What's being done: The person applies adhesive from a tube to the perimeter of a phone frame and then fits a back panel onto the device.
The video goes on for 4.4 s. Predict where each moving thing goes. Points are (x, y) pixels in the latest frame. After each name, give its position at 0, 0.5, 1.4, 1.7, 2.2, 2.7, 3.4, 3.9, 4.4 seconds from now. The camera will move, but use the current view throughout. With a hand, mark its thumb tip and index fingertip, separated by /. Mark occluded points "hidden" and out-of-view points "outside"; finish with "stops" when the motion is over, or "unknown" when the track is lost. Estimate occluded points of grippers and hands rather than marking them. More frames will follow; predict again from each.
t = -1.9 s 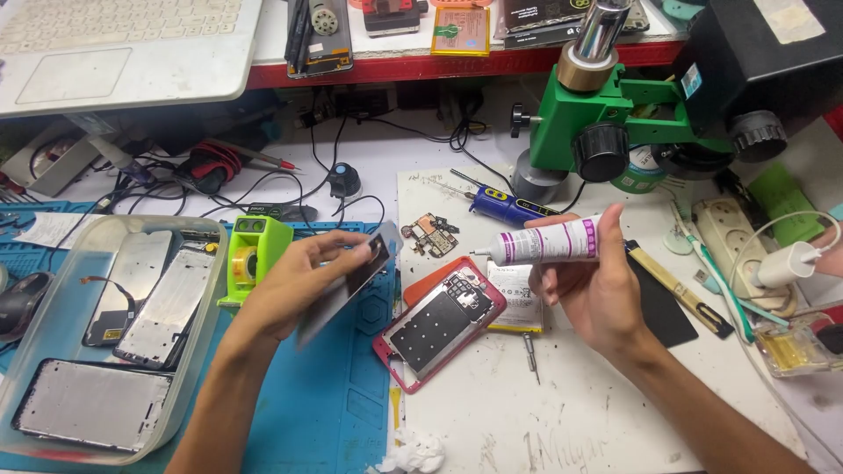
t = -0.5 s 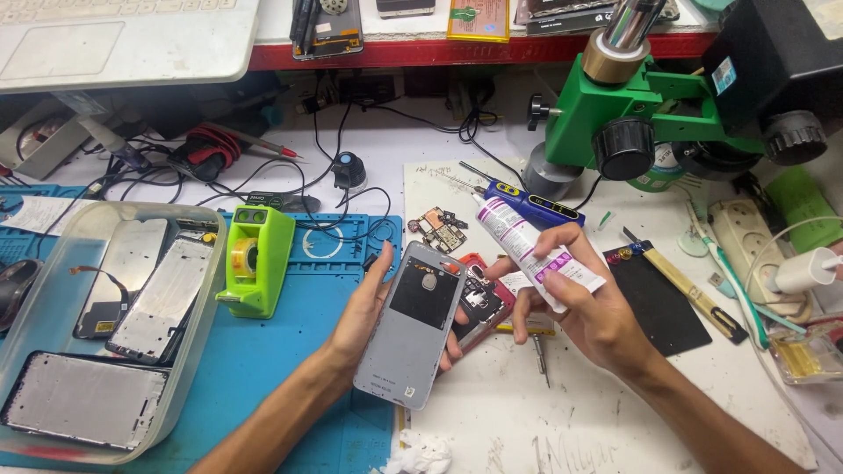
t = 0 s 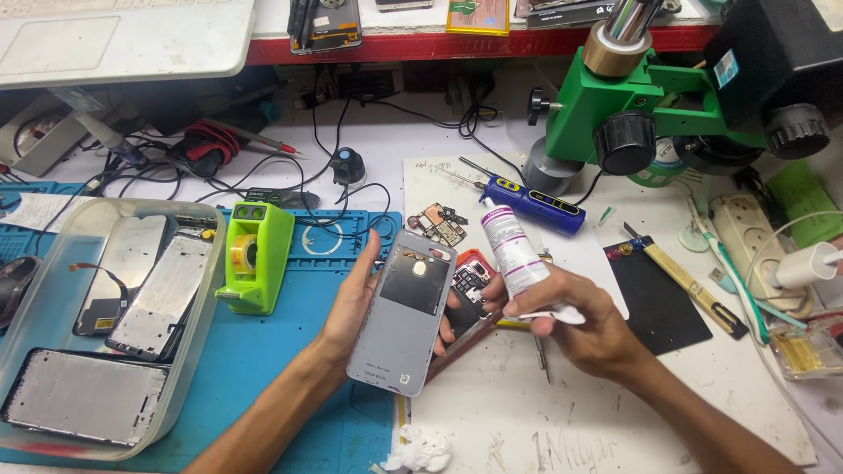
white and purple adhesive tube: (520, 263) (485, 274) (492, 269) (494, 269) (493, 271) (491, 272) (484, 284) (480, 291) (472, 302)
gray phone back panel: (402, 313) (403, 314) (411, 322) stops
left hand: (368, 239)/(455, 257) (378, 232)/(455, 295) (399, 249)/(465, 319) (402, 252)/(466, 323) (404, 253)/(464, 305) (403, 252)/(469, 326) (402, 251)/(467, 328) (401, 252)/(468, 326) (403, 252)/(468, 316)
right hand: (538, 337)/(509, 317) (512, 315)/(485, 320) (512, 292)/(495, 247) (513, 290)/(495, 249) (511, 292)/(493, 251) (509, 294)/(490, 256) (504, 303)/(485, 265) (501, 312)/(481, 274) (494, 322)/(476, 281)

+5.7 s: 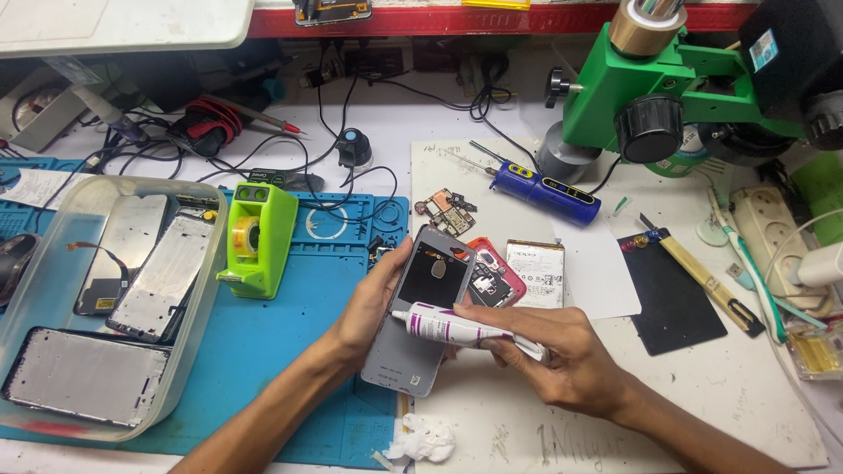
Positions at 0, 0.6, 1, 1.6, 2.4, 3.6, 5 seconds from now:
white and purple adhesive tube: (466, 332) (458, 346) (452, 354) (448, 364) (458, 355) (475, 337) (480, 319)
gray phone back panel: (419, 311) (413, 298) (410, 290) (402, 279) (384, 267) (362, 254) (374, 264)
left hand: (411, 241)/(466, 268) (394, 231)/(459, 258) (386, 224)/(455, 272) (367, 219)/(439, 243) (339, 208)/(425, 239) (308, 196)/(406, 225) (327, 207)/(414, 230)
right hand: (490, 347)/(471, 308) (483, 359)/(456, 327) (479, 365)/(450, 334) (478, 374)/(443, 344) (489, 363)/(454, 335) (511, 347)/(477, 321) (510, 337)/(482, 304)

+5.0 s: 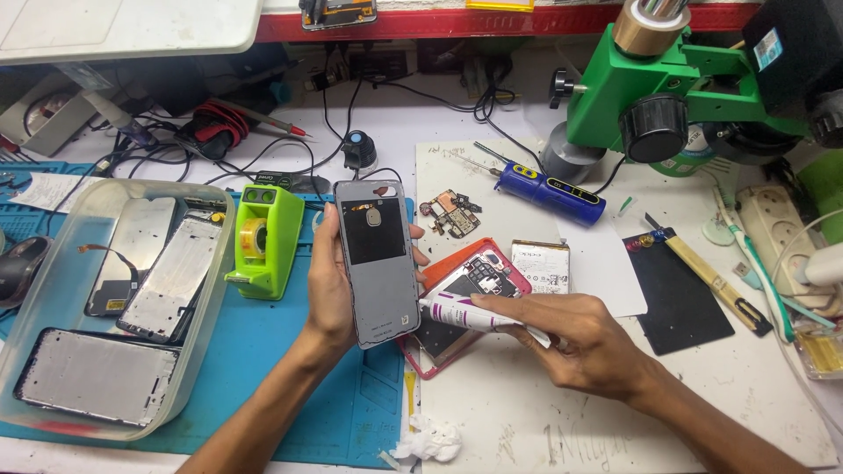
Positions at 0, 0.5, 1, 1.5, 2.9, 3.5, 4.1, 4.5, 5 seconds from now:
white and purple adhesive tube: (482, 316) (484, 312) (488, 304) (494, 298) (508, 281) (520, 274) (524, 268) stops
gray phone back panel: (377, 262) (384, 269) (392, 274) (399, 279) (410, 289) (414, 294) stops
left hand: (331, 206)/(416, 228) (341, 212)/(412, 214) (351, 214)/(419, 216) (358, 230)/(431, 234) (379, 236)/(442, 235) (385, 236)/(451, 242) (387, 242)/(453, 245) (391, 242)/(451, 243) (392, 245)/(446, 236)
right hand: (512, 334)/(484, 302) (513, 329)/(486, 296) (519, 322)/(492, 291) (519, 308)/(486, 282) (529, 287)/(498, 261) (534, 277)/(508, 252) (537, 270)/(513, 247) (541, 269)/(519, 245) (544, 267)/(519, 244)

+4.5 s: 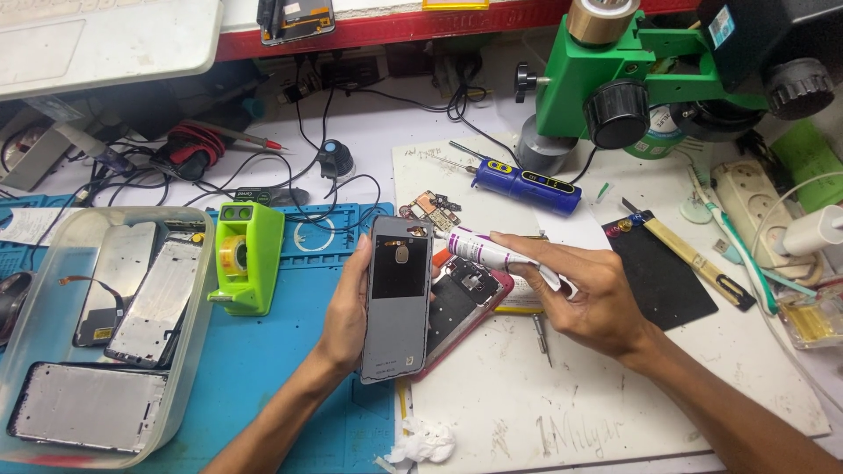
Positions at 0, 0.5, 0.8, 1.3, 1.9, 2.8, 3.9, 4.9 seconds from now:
white and purple adhesive tube: (501, 257) (501, 256) (502, 256) (501, 258) (498, 262) (513, 257) (549, 205) (536, 211)
gray phone back panel: (398, 299) (398, 301) (399, 301) (403, 305) (409, 312) (403, 305) (341, 267) (326, 285)
red phone frame: (454, 304) (454, 304) (454, 304) (454, 304) (454, 304) (454, 304) (454, 304) (403, 289)
left hand: (365, 248)/(428, 243) (367, 251)/(423, 236) (370, 248)/(437, 249) (378, 251)/(440, 253) (394, 256)/(446, 258) (383, 248)/(443, 249) (371, 237)/(346, 205) (406, 263)/(403, 253)
right hand: (516, 262)/(492, 240) (518, 259)/(492, 239) (521, 258)/(496, 236) (520, 261)/(492, 239) (517, 268)/(489, 244) (539, 266)/(516, 240) (592, 213)/(548, 200) (572, 232)/(534, 194)

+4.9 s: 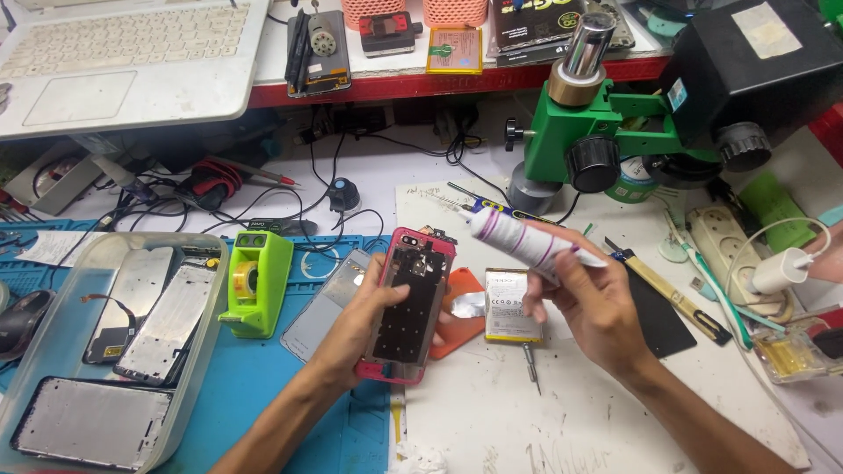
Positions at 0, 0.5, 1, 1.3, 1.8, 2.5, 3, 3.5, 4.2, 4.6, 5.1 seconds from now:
white and purple adhesive tube: (527, 242) (495, 275) (494, 278) (494, 280) (491, 284) (487, 292) (484, 298) (480, 306) (476, 315) (474, 322) (470, 331)
left hand: (409, 287)/(407, 279) (396, 284)/(422, 257) (401, 288)/(427, 257) (401, 290)/(428, 258) (402, 288)/(429, 258) (402, 289)/(427, 261) (399, 285)/(425, 255) stops
right hand: (559, 261)/(525, 228) (512, 294)/(496, 262) (513, 292)/(496, 264) (511, 294)/(494, 266) (508, 298)/(492, 268) (505, 305)/(488, 278) (502, 310)/(483, 283) (499, 318)/(482, 291) (495, 330)/(477, 299) (494, 335)/(475, 305) (490, 343)/(472, 313)

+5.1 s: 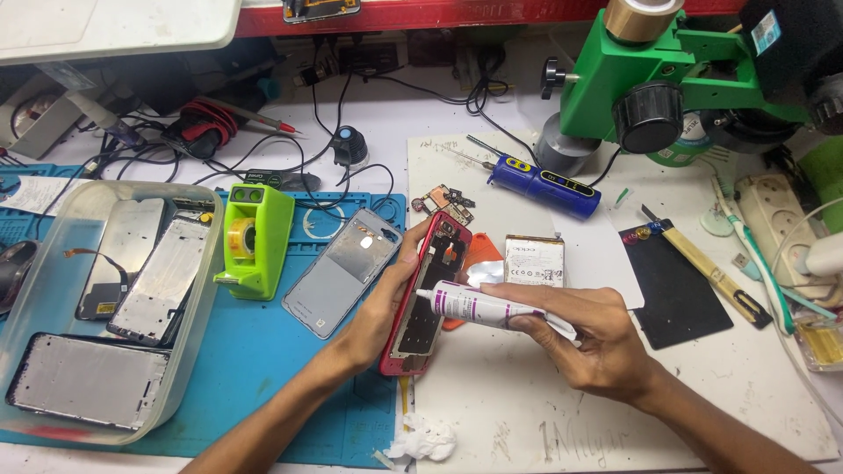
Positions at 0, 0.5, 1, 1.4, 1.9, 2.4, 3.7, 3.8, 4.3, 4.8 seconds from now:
white and purple adhesive tube: (494, 309) (488, 321) (482, 334) (476, 344) (472, 355) (468, 365) (474, 360) (474, 360) (478, 356) (480, 353)
red phone frame: (425, 294) (424, 294) (423, 293) (423, 291) (423, 289) (422, 289) (407, 270) (405, 268) (396, 263) (390, 258)
left hand: (414, 252)/(444, 219) (410, 250)/(443, 220) (411, 250)/(443, 220) (411, 251)/(440, 220) (411, 250)/(441, 220) (411, 248)/(441, 219) (377, 230)/(418, 217) (375, 230)/(417, 213) (360, 221)/(408, 208) (350, 218)/(401, 201)
right hand: (517, 324)/(497, 289) (511, 335)/(493, 299) (506, 346)/(486, 312) (502, 354)/(479, 325) (498, 365)/(468, 335) (493, 375)/(465, 342) (494, 371)/(466, 339) (495, 369)/(468, 338) (498, 366)/(471, 334) (503, 363)/(478, 330)

